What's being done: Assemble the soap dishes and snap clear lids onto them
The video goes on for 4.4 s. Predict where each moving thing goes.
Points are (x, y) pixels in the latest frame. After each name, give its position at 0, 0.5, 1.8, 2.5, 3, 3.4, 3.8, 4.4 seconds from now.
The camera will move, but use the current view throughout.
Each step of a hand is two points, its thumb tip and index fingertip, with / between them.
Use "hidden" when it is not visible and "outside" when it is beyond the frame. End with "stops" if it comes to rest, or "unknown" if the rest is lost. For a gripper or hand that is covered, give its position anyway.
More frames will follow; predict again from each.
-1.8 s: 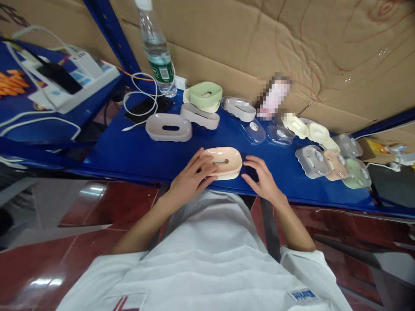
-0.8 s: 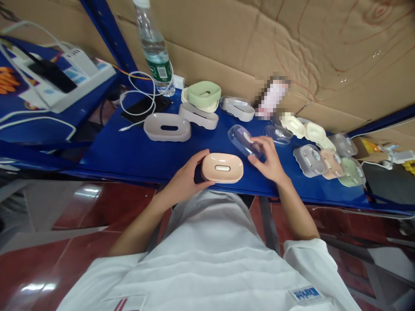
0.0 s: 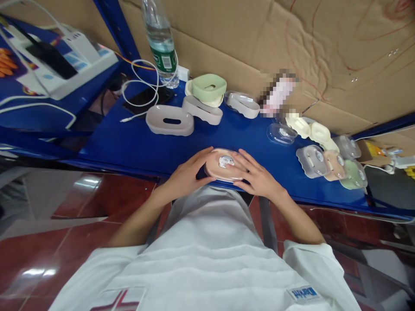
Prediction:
peach slotted soap tray: (226, 166) (227, 167) (279, 159) (284, 157) stops
clear lid with sticker: (226, 163) (227, 163) (280, 155) (285, 155) stops
grey slotted soap tray: (170, 121) (170, 121) (193, 138) (207, 153) (209, 152) (207, 152) (209, 141) (220, 155)
cream soap dish base: (298, 124) (298, 124) (298, 124) (298, 124) (294, 119) (297, 114) (225, 160) (225, 166)
left hand: (216, 178)/(218, 153) (216, 178)/(219, 154) (194, 153)/(202, 147) (204, 168)/(210, 161) (205, 168)/(212, 161) (203, 166)/(208, 160) (205, 158)/(209, 151) (216, 170)/(223, 161)
right hand: (234, 183)/(225, 167) (237, 183)/(231, 163) (276, 160)/(276, 139) (238, 115)/(244, 99) (285, 129)/(288, 119) (293, 123)/(291, 120) (222, 175)/(216, 171) (233, 170)/(230, 158)

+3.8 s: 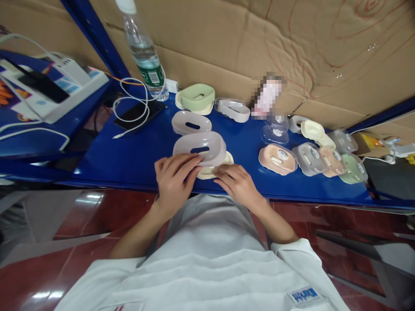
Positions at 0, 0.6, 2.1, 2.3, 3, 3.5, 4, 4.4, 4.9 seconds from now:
grey slotted soap tray: (200, 149) (214, 160) (209, 162) (210, 165) (212, 170) (209, 172) (279, 133) (347, 149) (350, 151)
clear lid with sticker: (278, 121) (278, 121) (279, 117) (293, 125) (210, 167) (207, 170) (279, 131) (348, 145) (351, 147)
left hand: (197, 166)/(201, 159) (211, 177)/(217, 168) (206, 176)/(207, 159) (207, 178)/(206, 157) (209, 184)/(205, 153) (207, 183)/(208, 160) (206, 180)/(206, 156) (207, 179)/(209, 167) (207, 179)/(210, 169)
right hand: (217, 182)/(210, 177) (228, 175)/(224, 164) (278, 120)/(293, 114) (285, 122)/(296, 125) (228, 181)/(221, 162) (223, 187)/(212, 173) (273, 153)/(282, 134) (337, 156)/(356, 148) (335, 157)/(360, 148)

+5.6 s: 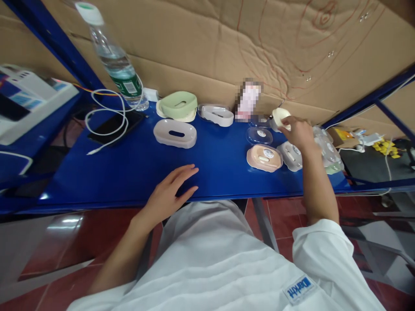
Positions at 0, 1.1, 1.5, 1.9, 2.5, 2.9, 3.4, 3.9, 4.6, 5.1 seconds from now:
cream soap dish base: (281, 118) (198, 166) (198, 167) (197, 166) (187, 181) hidden hidden hidden hidden hidden
grey slotted soap tray: (279, 124) (279, 124) (281, 124) (266, 120) (190, 163) (186, 167) (192, 170) (192, 169) (195, 171) (191, 173)
clear lid with sticker: hidden hidden hidden hidden hidden (203, 113) (205, 109) (205, 124) (210, 141) (191, 169)
grey slotted soap tray: (217, 115) (217, 115) (217, 115) (217, 115) (217, 115) (217, 115) (218, 114) (210, 108) (215, 112) (215, 112)
left hand: (195, 187)/(199, 170) (188, 186)/(191, 177) (191, 187)/(191, 178) (187, 182)/(187, 169) (190, 183)/(187, 169) (190, 184)/(187, 172) (189, 188)/(188, 175) (189, 188)/(180, 161) (190, 190)/(179, 160) (188, 192)/(171, 160)

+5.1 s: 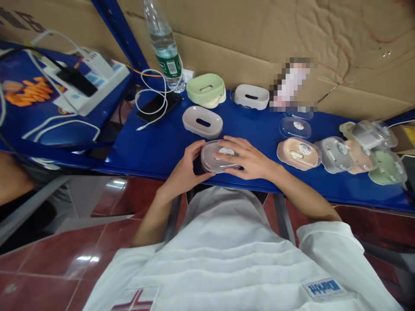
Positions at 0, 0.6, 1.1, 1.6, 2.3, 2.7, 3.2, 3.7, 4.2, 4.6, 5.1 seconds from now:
grey slotted soap tray: (220, 158) (194, 156) (165, 137) stops
clear lid with sticker: (221, 154) (194, 152) (165, 133) stops
grey slotted soap tray: (202, 122) (202, 122) (225, 132) (207, 152) (207, 150) (210, 151) (214, 153) (231, 152) (229, 149) (226, 150) (219, 145)
cream soap dish base: hidden hidden hidden (212, 90) (210, 93) (215, 84) (245, 148) (236, 168) (231, 159) (227, 152) hidden
green slotted soap tray: (206, 89) (206, 89) (207, 85) (228, 110) (240, 125) stops
left hand: (216, 175)/(203, 143) (190, 171)/(185, 149) (209, 157)/(220, 143) (213, 166)/(217, 159) (211, 164)/(216, 159) (212, 166)/(217, 160) (211, 171)/(216, 165) (221, 167)/(230, 162) (220, 164)/(222, 154) (220, 164)/(218, 159) (215, 161)/(214, 156)
right hand: (224, 172)/(210, 158) (225, 147)/(214, 129) (229, 111)/(216, 101) (231, 121)/(226, 116) (214, 99)/(213, 101) (210, 100)/(211, 100) (259, 145)/(255, 151) (239, 174)/(249, 145) (242, 166)/(240, 146) (244, 165)/(232, 150) (252, 111)/(244, 103)

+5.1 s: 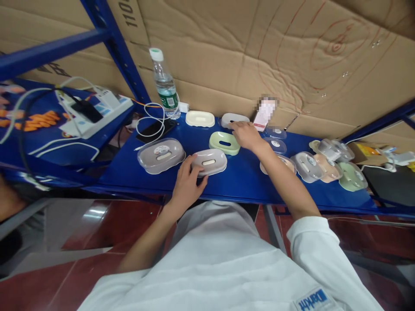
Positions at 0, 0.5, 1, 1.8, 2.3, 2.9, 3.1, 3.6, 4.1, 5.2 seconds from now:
grey slotted soap tray: (209, 162) (208, 161) (204, 159) (204, 159) (207, 164) (214, 167) (216, 167) (213, 168) (214, 167) (206, 158)
clear lid with sticker: (275, 145) (275, 145) (275, 145) (275, 145) (271, 145) (274, 139) (258, 143) (211, 165) (213, 164) (207, 153)
green slotted soap tray: (224, 143) (222, 142) (226, 146) (232, 149) stops
cream soap dish base: (200, 119) (200, 119) (200, 119) (200, 124) (204, 129) (204, 129) (204, 129) (204, 129) (204, 129) (209, 132)
left hand: (205, 175)/(204, 171) (203, 175)/(206, 170) (199, 174)/(205, 167) (196, 173)/(201, 167) (203, 175)/(201, 173) (209, 180)/(209, 170) (209, 180)/(205, 161) (205, 180)/(204, 160) (206, 179)/(206, 166) (205, 170)/(203, 159)
right hand: (236, 133)/(229, 127) (231, 140)/(225, 133) (229, 155)/(228, 153) (208, 133)/(206, 130) (263, 139)/(260, 138) (275, 149)/(275, 133) (260, 161)/(256, 139) (220, 180)/(207, 164) (230, 170)/(222, 150) (215, 142)/(214, 139)

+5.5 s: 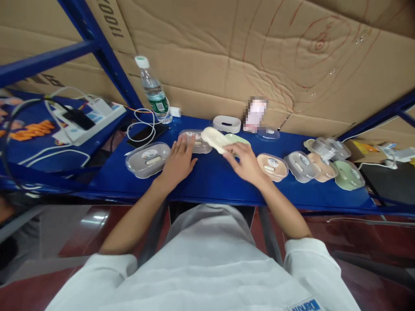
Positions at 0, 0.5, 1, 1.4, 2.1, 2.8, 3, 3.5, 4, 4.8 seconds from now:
green slotted soap tray: (238, 142) (233, 143) (227, 155) (226, 155) (203, 173) (203, 174) (204, 174) (203, 173) (205, 173) (198, 177)
cream soap dish base: (217, 140) (206, 173) (205, 174) (205, 174) (202, 184) hidden hidden hidden hidden hidden
clear lid with sticker: hidden hidden hidden hidden hidden (211, 127) (211, 127) (218, 130) (207, 168) (200, 173)
grey slotted soap tray: (227, 124) (227, 124) (227, 124) (227, 124) (227, 124) (227, 129) (228, 131) (226, 142) stops
left hand: (195, 157)/(196, 140) (191, 187)/(200, 181) (195, 187)/(200, 181) (195, 186)/(199, 181) (195, 187)/(198, 176) (194, 187)/(198, 177) (195, 188)/(197, 176) (195, 187)/(197, 176) (196, 187)/(194, 165) (194, 188)/(190, 166)
right hand: (222, 155)/(220, 153) (225, 165)/(222, 150) (225, 166)/(222, 158) (224, 165)/(220, 158) (208, 188)/(197, 184) (222, 142)/(220, 131) (227, 142)/(224, 131) (217, 131)/(217, 129) (225, 165)/(223, 156) (205, 189)/(195, 176)

